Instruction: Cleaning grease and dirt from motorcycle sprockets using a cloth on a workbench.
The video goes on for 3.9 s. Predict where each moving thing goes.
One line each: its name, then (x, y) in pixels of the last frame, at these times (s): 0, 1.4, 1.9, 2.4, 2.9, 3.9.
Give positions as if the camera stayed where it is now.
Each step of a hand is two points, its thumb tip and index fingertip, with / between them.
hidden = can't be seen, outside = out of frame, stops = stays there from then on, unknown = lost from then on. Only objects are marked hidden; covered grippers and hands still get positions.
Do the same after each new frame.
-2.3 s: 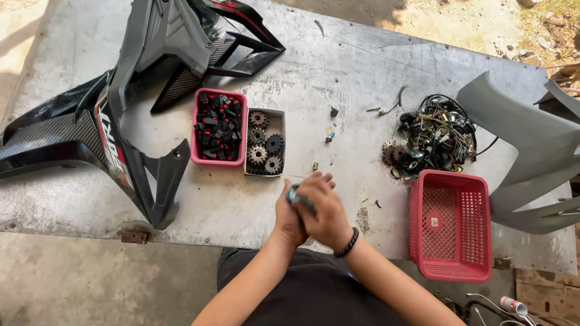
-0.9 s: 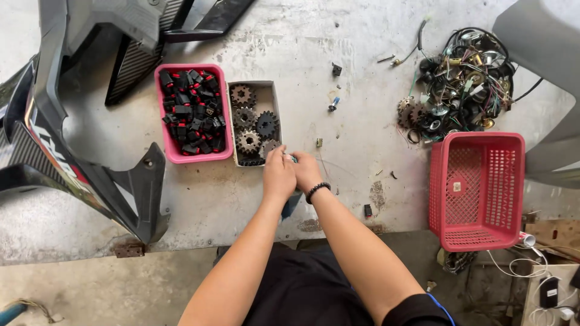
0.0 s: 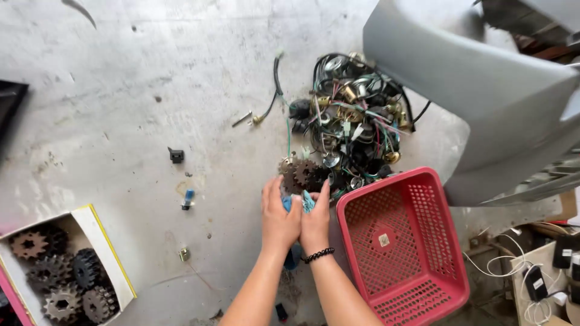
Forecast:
blue cloth: (295, 210) (224, 324) outside outside outside outside
shiny silver sprocket: hidden (210, 277) outside hidden hidden hidden
black sprocket: (318, 177) (221, 283) (223, 297) stops
left hand: (298, 200)/(282, 177) (220, 294)/(211, 279) outside outside outside outside
right hand: (295, 200)/(326, 183) (221, 319)/(226, 279) outside/(215, 318) outside outside outside

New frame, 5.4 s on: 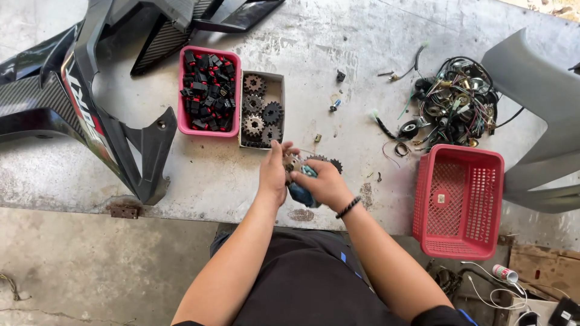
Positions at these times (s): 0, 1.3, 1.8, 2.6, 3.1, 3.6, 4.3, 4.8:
blue cloth: (304, 188) (322, 171) (330, 178) (333, 186) (325, 182) (308, 169) (300, 187) (304, 183)
shiny silver sprocket: (292, 164) (272, 135) stops
black sprocket: (334, 166) (334, 166) (334, 168) (314, 171) (293, 174) (294, 174) (296, 176) (295, 182)
left hand: (271, 140)/(290, 142) (319, 176)/(311, 164) (324, 176)/(322, 167) (337, 164)/(332, 169) (288, 153)/(308, 163) (291, 155)/(314, 144) (285, 157)/(312, 151) (287, 166)/(308, 163)
right hand: (291, 175)/(296, 177) (322, 178)/(333, 167) (325, 180)/(338, 173) (331, 178)/(332, 167) (341, 167)/(343, 161) (309, 166)/(314, 161) (297, 190)/(300, 179) (306, 188)/(308, 165)

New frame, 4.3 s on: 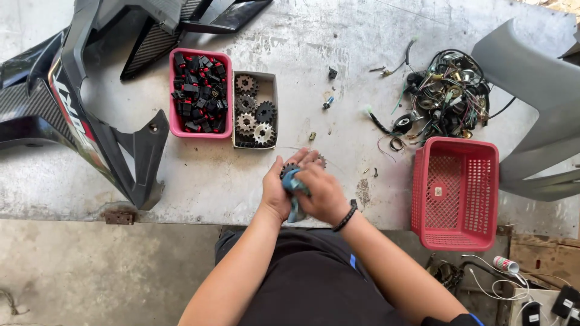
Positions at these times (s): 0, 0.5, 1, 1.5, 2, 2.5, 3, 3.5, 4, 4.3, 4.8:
blue cloth: (294, 184) (298, 180) (299, 182) (306, 191) (301, 188) (311, 173) (300, 184) (313, 173) (307, 182) (306, 185) (300, 181)
black sprocket: (288, 172) (287, 179) (289, 181) (291, 184) (297, 187) (303, 190) (300, 186) (298, 183) (296, 179) stops
left hand: (278, 155)/(306, 147) (281, 164)/(302, 160) (281, 164)/(306, 163) (272, 159)/(305, 158) (280, 154)/(315, 155) (284, 159)/(313, 162) (274, 154)/(308, 156) (289, 156)/(317, 157) (273, 152)/(312, 154) (273, 153)/(311, 154) (287, 148)/(323, 153)
right hand: (291, 187)/(294, 176) (300, 185)/(301, 161) (299, 185)/(298, 171) (309, 201)/(304, 186) (300, 193)/(296, 184) (310, 176)/(311, 164) (302, 193)/(301, 178) (318, 179)/(312, 166) (312, 186)/(306, 176) (311, 189)/(305, 181) (302, 188)/(301, 174)

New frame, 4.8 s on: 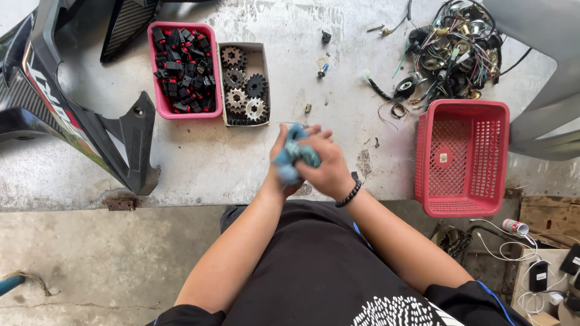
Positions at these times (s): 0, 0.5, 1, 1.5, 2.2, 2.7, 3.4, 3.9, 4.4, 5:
blue cloth: (294, 155) (307, 142) (308, 148) (296, 162) (313, 155) (314, 146) (301, 143) (306, 151) (308, 153) (302, 159)
left hand: (278, 122)/(318, 124) (281, 128)/(312, 125) (273, 126)/(309, 125) (277, 124)/(314, 127) (268, 122)/(296, 122) (288, 129)/(296, 138) (266, 133)/(289, 120) (281, 134)/(307, 124) (274, 129)/(307, 122) (268, 126)/(305, 121)
right hand: (296, 162)/(294, 148) (306, 151)/(304, 132) (311, 155)/(307, 141) (297, 170)/(294, 154) (315, 162)/(314, 151) (312, 145)/(314, 141) (286, 157)/(291, 133) (301, 156)/(300, 142) (309, 166)/(303, 154) (300, 171)/(296, 161)

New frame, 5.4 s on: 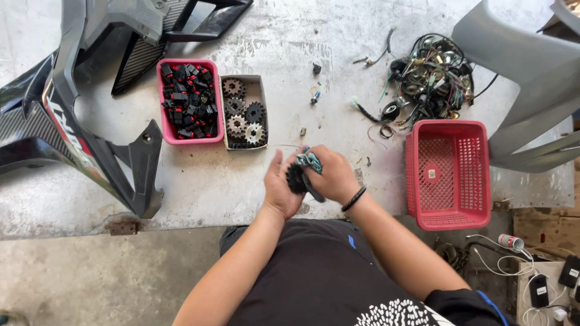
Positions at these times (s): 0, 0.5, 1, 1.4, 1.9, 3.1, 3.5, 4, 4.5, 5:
blue cloth: (310, 166) (300, 174) (316, 171) (318, 167) (301, 174) (293, 161) (288, 144) (284, 153) (315, 175) (310, 182)
black sprocket: (295, 178) (287, 170) (291, 172) (298, 170) (286, 164) (280, 153) (269, 116) (258, 106) (255, 110) (255, 110)
left hand: (275, 150)/(307, 145) (266, 144)/(300, 138) (282, 147)/(293, 141) (287, 143)/(295, 152) (279, 142)/(301, 132) (265, 133)/(287, 132) (261, 113)/(270, 113) (265, 110)/(267, 118) (297, 151)/(292, 148) (302, 170)/(296, 160)
right hand: (306, 168)/(305, 157) (291, 190)/(289, 170) (330, 179)/(327, 172) (313, 168)/(314, 162) (291, 174)/(291, 168) (293, 168)/(281, 147) (279, 127)/(280, 128) (268, 120)/(273, 124) (317, 163)/(323, 161) (306, 173)/(312, 164)

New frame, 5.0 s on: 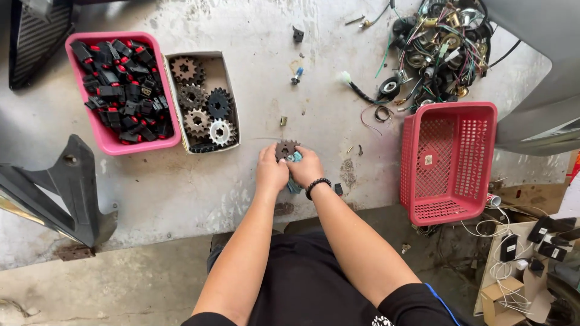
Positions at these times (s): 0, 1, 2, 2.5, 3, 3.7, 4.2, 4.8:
blue cloth: (294, 172) (269, 195) (280, 200) (297, 206) (254, 226) (269, 194) (270, 192) (256, 187)
large rusty brown sprocket: (286, 150) hidden (274, 177) (268, 206) hidden hidden hidden hidden
left hand: (283, 161)/(276, 146) (251, 153)/(290, 139) (239, 157)/(264, 163) (262, 164)/(274, 148) (211, 175)/(261, 148) (239, 168)/(282, 163) (239, 163)/(280, 158) (220, 144)/(268, 126)
right hand: (288, 163)/(295, 149) (260, 196)/(260, 192) (262, 217)/(268, 188) (289, 182)/(286, 175) (243, 243)/(234, 234) (266, 193)/(258, 189) (264, 187)/(262, 184) (227, 203)/(223, 200)

